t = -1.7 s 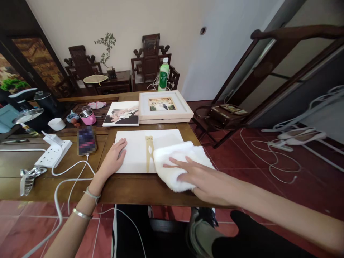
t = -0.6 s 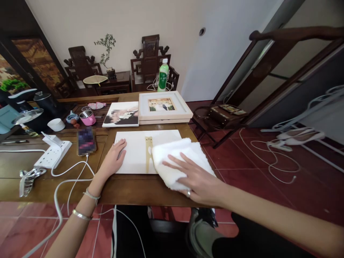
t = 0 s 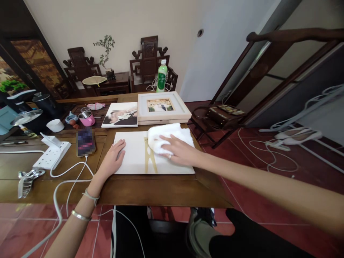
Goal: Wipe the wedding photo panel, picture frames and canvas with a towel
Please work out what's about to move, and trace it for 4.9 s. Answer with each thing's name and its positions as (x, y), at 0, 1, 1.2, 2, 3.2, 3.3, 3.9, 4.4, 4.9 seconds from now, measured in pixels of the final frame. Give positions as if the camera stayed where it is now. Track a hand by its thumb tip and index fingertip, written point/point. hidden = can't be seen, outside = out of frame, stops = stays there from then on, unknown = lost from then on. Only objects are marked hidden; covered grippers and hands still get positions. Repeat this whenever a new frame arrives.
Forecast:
white folded towel: (169, 141) (154, 149) (154, 135) (154, 178) (149, 174) (146, 170) (144, 134) (148, 176) (144, 134)
right hand: (163, 154)/(159, 153) (152, 167)/(144, 166) (142, 145)/(138, 143) (144, 208)/(135, 198) (136, 201)/(129, 192) (136, 193)/(129, 187) (133, 150)/(129, 145) (137, 202)/(129, 193) (133, 146)/(129, 141)

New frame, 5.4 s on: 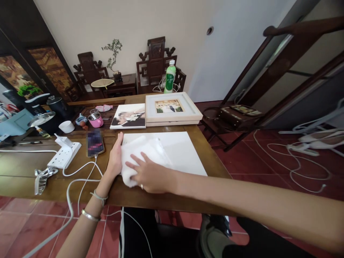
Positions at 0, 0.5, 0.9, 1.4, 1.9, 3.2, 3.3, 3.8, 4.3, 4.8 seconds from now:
white folded towel: (144, 159) (156, 152) (142, 135) (160, 133) (188, 135) (187, 160) (191, 169) (180, 136) (181, 137) (192, 172)
left hand: (119, 144)/(123, 133) (131, 149)/(135, 144) (133, 151)/(136, 143) stops
right hand: (139, 184)/(131, 179) (158, 173)/(153, 172) (128, 138)/(130, 141) (145, 136)/(146, 138) (184, 148)/(181, 149) (188, 180)/(184, 183) (192, 192)/(189, 196) (178, 149)/(176, 150) (178, 150)/(175, 151) (194, 199)/(191, 201)

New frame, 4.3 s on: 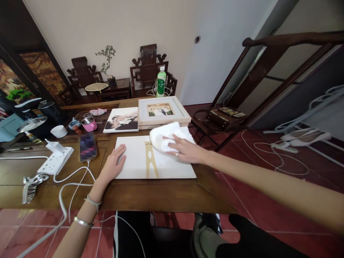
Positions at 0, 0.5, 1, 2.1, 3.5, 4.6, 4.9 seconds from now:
white folded towel: (171, 139) (181, 173) (168, 134) (171, 158) (150, 149) (151, 181) (146, 153)
right hand: (168, 152)/(166, 153) (184, 199)/(181, 201) (164, 144)/(161, 145) (164, 174)/(159, 174) (143, 168)/(138, 165) (144, 209)/(133, 200) (143, 171)/(134, 167)

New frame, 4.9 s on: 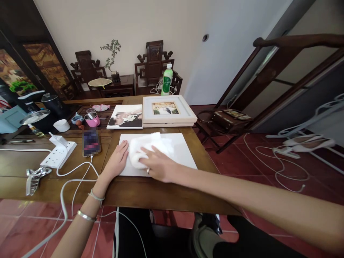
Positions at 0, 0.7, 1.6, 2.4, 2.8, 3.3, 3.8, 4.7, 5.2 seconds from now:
white folded towel: (151, 150) (150, 146) (153, 137) (151, 179) (155, 141) (133, 133) (180, 135) (175, 133) (191, 180)
left hand: (128, 151)/(131, 143) (128, 151)/(131, 143) (126, 147)/(128, 140) (120, 144)/(123, 137) (129, 150)/(132, 144) stops
right hand: (147, 169)/(138, 164) (143, 165)/(134, 158) (147, 149)/(139, 145) (143, 208)/(132, 199) (152, 155)/(143, 153) (123, 138)/(121, 139) (168, 137)/(165, 137) (178, 145)/(170, 146) (203, 199)/(187, 205)

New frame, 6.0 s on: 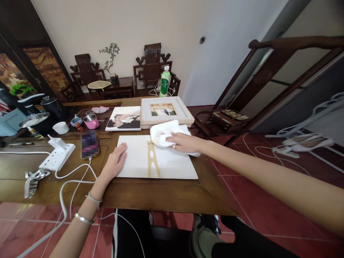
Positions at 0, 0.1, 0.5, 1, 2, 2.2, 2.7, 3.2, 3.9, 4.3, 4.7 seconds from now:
white folded towel: (171, 136) (171, 134) (174, 150) (178, 167) (177, 163) (179, 178) (166, 139) (165, 143) (159, 153) (156, 134) (156, 146)
right hand: (175, 146)/(167, 147) (172, 144)/(166, 145) (180, 170)/(171, 170) (190, 190)/(181, 194) (184, 182)/(177, 185) (191, 201)/(181, 205) (165, 151)/(159, 152) (160, 157)/(151, 153) (160, 173)/(148, 169) (149, 141)/(145, 140) (153, 165)/(144, 160)

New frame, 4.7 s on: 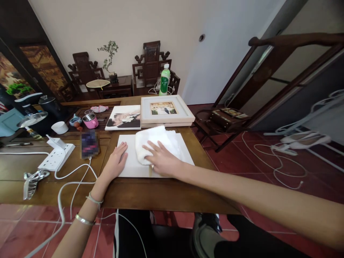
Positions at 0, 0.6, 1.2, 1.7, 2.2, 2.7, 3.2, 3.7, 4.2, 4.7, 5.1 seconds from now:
white folded towel: (157, 145) (150, 155) (150, 141) (151, 178) (146, 133) (148, 159) (153, 152) (142, 144) (150, 176) (144, 137) (134, 135)
left hand: (128, 153)/(130, 145) (126, 153)/(128, 145) (126, 153)/(129, 144) (126, 152)/(128, 145) (126, 152)/(128, 144) (125, 152)/(129, 144) (125, 152)/(128, 145) (116, 144)/(119, 137) (118, 145)/(124, 140) (128, 154)/(129, 145) (128, 155)/(130, 145)
right hand: (154, 165)/(144, 160) (147, 175)/(136, 169) (144, 158)/(136, 153) (141, 204)/(133, 195) (139, 145)/(133, 141) (140, 180)/(131, 173) (155, 174)/(144, 170) (134, 159)/(128, 154) (146, 203)/(137, 194) (131, 141)/(130, 142) (124, 138)/(124, 139)

